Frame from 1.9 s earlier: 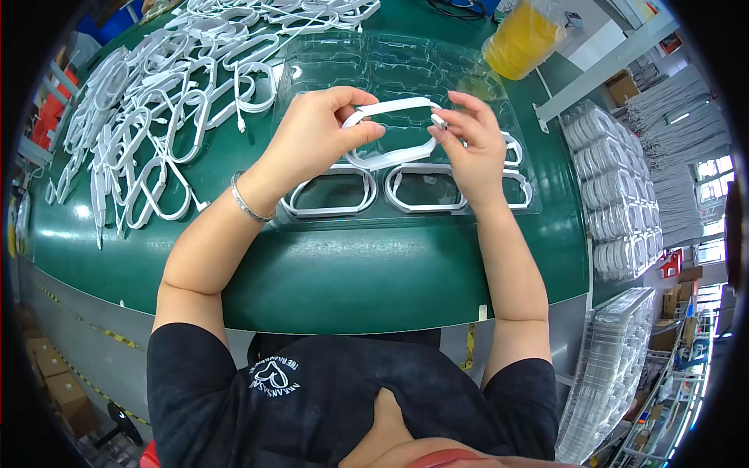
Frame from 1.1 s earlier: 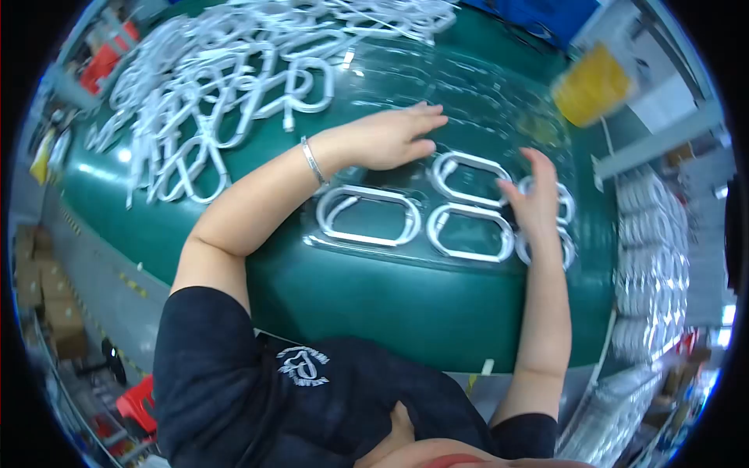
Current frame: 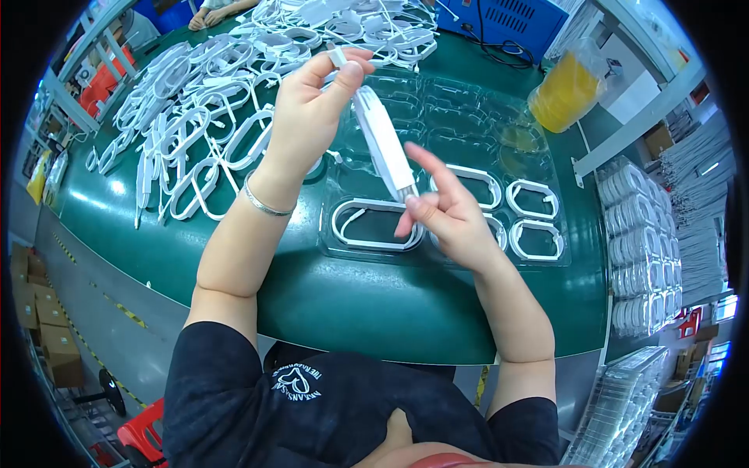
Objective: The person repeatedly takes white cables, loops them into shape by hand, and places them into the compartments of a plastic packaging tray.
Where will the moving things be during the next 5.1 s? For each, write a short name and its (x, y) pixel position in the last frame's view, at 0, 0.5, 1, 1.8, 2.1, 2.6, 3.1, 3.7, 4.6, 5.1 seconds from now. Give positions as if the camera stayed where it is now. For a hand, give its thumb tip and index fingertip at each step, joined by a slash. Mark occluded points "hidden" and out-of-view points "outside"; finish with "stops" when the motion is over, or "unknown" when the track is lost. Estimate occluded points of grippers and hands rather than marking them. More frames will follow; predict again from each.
white coiled cable: (384, 143) (422, 172) (474, 137) (446, 157) (433, 134) (438, 153) (389, 165) (381, 181) stops
left hand: (360, 63)/(369, 66) (410, 119)/(420, 110) (415, 136)/(416, 117) (406, 124)/(414, 132) (406, 119)/(409, 122) (419, 150)/(414, 136) (372, 152)/(378, 133) (376, 181)/(375, 136) (363, 187)/(372, 151) unknown
right hand: (411, 203)/(409, 152) (419, 197)/(433, 153) (464, 175)/(470, 146) (443, 195)/(423, 182) (457, 180)/(472, 182) (490, 152)/(493, 137) (422, 164)/(426, 149) (414, 183)/(409, 156) (546, 123)/(539, 110) (549, 131)/(561, 121)

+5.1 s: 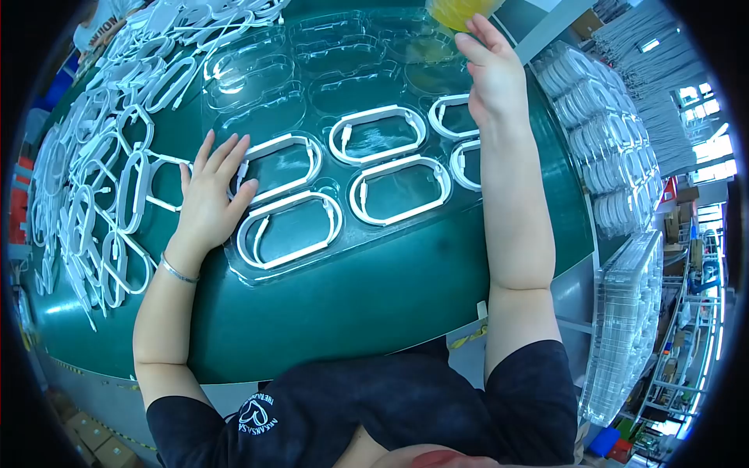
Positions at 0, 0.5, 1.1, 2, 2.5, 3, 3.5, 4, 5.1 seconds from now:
white coiled cable: (169, 185) (169, 185) (169, 184) (315, 166) (218, 161) (284, 126) (279, 135) (285, 126) (440, 48)
right hand: (459, 29)/(473, 13) (392, 50)/(374, 62) (676, 197)/(610, 200) (336, 194)/(289, 185) (307, 259)/(249, 246) (298, 167)/(297, 118) (301, 215)/(275, 200) (318, 179)/(283, 182) (475, 36)/(481, 19)

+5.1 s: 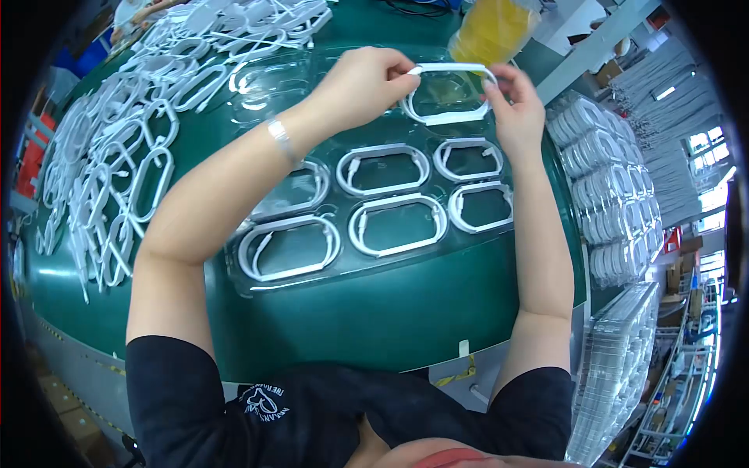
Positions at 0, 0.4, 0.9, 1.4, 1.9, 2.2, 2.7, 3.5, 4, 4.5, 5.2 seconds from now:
white coiled cable: (449, 94) (455, 120) (441, 126) stops
white coiled cable: (151, 184) (151, 184) (152, 181) (158, 146) (213, 138) (233, 138) (232, 169) (273, 138) (270, 96) (323, 126) (368, 125)
left hand: (416, 82)/(409, 78) (431, 118)/(433, 95) (143, 148)/(149, 137) (127, 145)/(138, 114) (169, 120)/(201, 58) (160, 119)/(198, 58) (201, 108)/(208, 99) (218, 129)/(270, 112) (216, 106)/(233, 97) (284, 113)/(293, 90) (276, 94)/(276, 65)
right hand: (485, 83)/(493, 66) (479, 119)/(473, 107) (441, 126)/(431, 105) (296, 206)/(263, 158) (292, 183)/(282, 129) (276, 212)/(266, 159) (287, 191)/(279, 127) (301, 182)/(279, 154) (341, 127)/(357, 103) (381, 99)/(389, 84) (415, 103)/(417, 83)

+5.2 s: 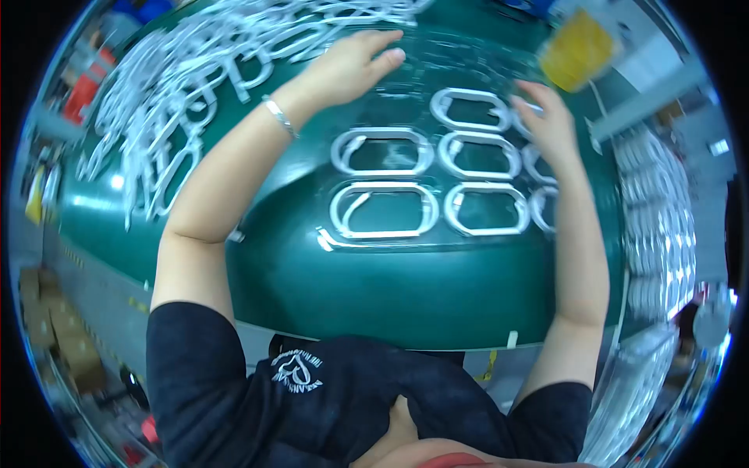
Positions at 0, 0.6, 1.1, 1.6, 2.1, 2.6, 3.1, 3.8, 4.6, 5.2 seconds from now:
white coiled cable: (228, 173) (228, 173) (228, 173) (234, 181) (305, 93) (355, 97) (443, 125) (431, 130) (458, 104) (459, 109)
left hand: (401, 59)/(399, 33) (442, 132)/(457, 102) (466, 123)/(468, 95) (258, 145)/(247, 132) (291, 31)/(299, 18) (323, 24)/(319, 18) (413, 89)/(412, 48) (395, 87)/(403, 56) (382, 74)/(412, 79) (377, 69)/(398, 86)
right hand: (517, 101)/(520, 83) (506, 114)/(508, 112) (501, 122)/(505, 115) (475, 161)/(473, 139) (532, 465)/outside (400, 180)/(419, 190) (447, 147)/(456, 106) (453, 134)/(444, 99) (457, 139)/(465, 108) (461, 155)/(440, 135)

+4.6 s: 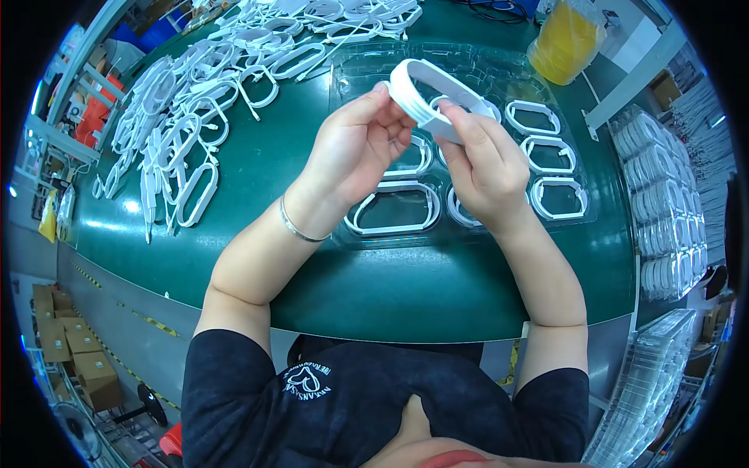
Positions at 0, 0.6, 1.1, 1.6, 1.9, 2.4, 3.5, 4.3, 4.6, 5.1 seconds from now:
white coiled cable: (438, 99) (438, 104) (431, 93) (391, 98) (381, 110) (387, 114) stops
white coiled cable: (197, 194) (197, 194) (197, 194) (197, 194) (197, 194) (184, 195) (378, 91) (415, 112) (419, 108) (409, 116)
left hand: (375, 84)/(401, 85) (369, 79)/(389, 93) (384, 88)/(389, 86) (359, 76)/(361, 72) (356, 117)/(355, 86) (217, 177)/(208, 143) (337, 53)/(340, 41) (398, 116)/(391, 70) (404, 126)/(402, 70) (382, 90)/(379, 47)
right hand: (445, 133)/(446, 103) (450, 147)/(428, 130) (492, 93)/(494, 82) (425, 93)/(429, 78) (413, 103)/(406, 87) (446, 99)/(435, 82) (415, 138)/(399, 132) (444, 113)/(436, 87) (460, 105)/(439, 89) (446, 110)/(426, 100)

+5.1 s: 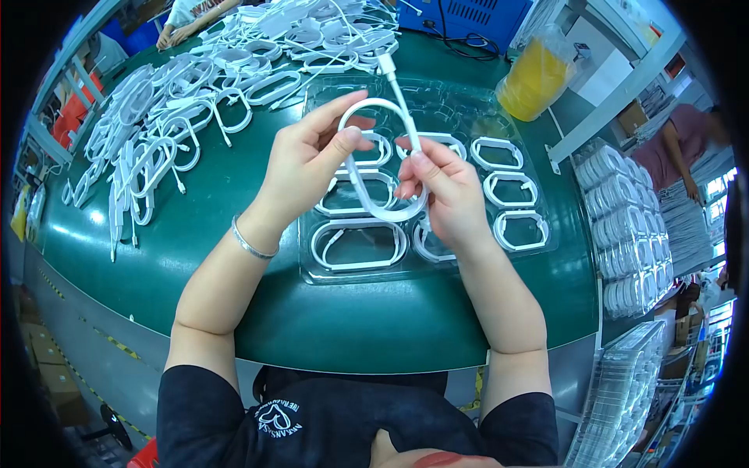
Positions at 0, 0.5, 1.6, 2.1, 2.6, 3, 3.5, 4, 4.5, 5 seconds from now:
white coiled cable: (383, 159) (392, 150) (385, 151) (370, 126) (394, 140) (423, 114) stops
white coiled cable: (232, 111) (232, 111) (232, 111) (232, 111) (232, 111) (232, 111) (233, 111) (291, 91) (338, 123) (406, 123)
left hand: (358, 132)/(359, 87) (352, 122)/(356, 124) (354, 129)/(360, 131) (347, 129)/(344, 117) (362, 134)/(366, 114) (409, 122)/(404, 93) (217, 127)/(223, 116) (244, 43)/(254, 37) (328, 74)/(312, 74) (360, 90)/(360, 82)
right hand: (417, 153)/(398, 141) (401, 167)/(408, 137) (408, 180)/(387, 168) (423, 152)/(432, 138) (440, 127)/(454, 112) (447, 118)/(447, 108) (466, 133)/(465, 122) (339, 192)/(369, 109) (394, 169)/(417, 98) (415, 152)/(426, 120)

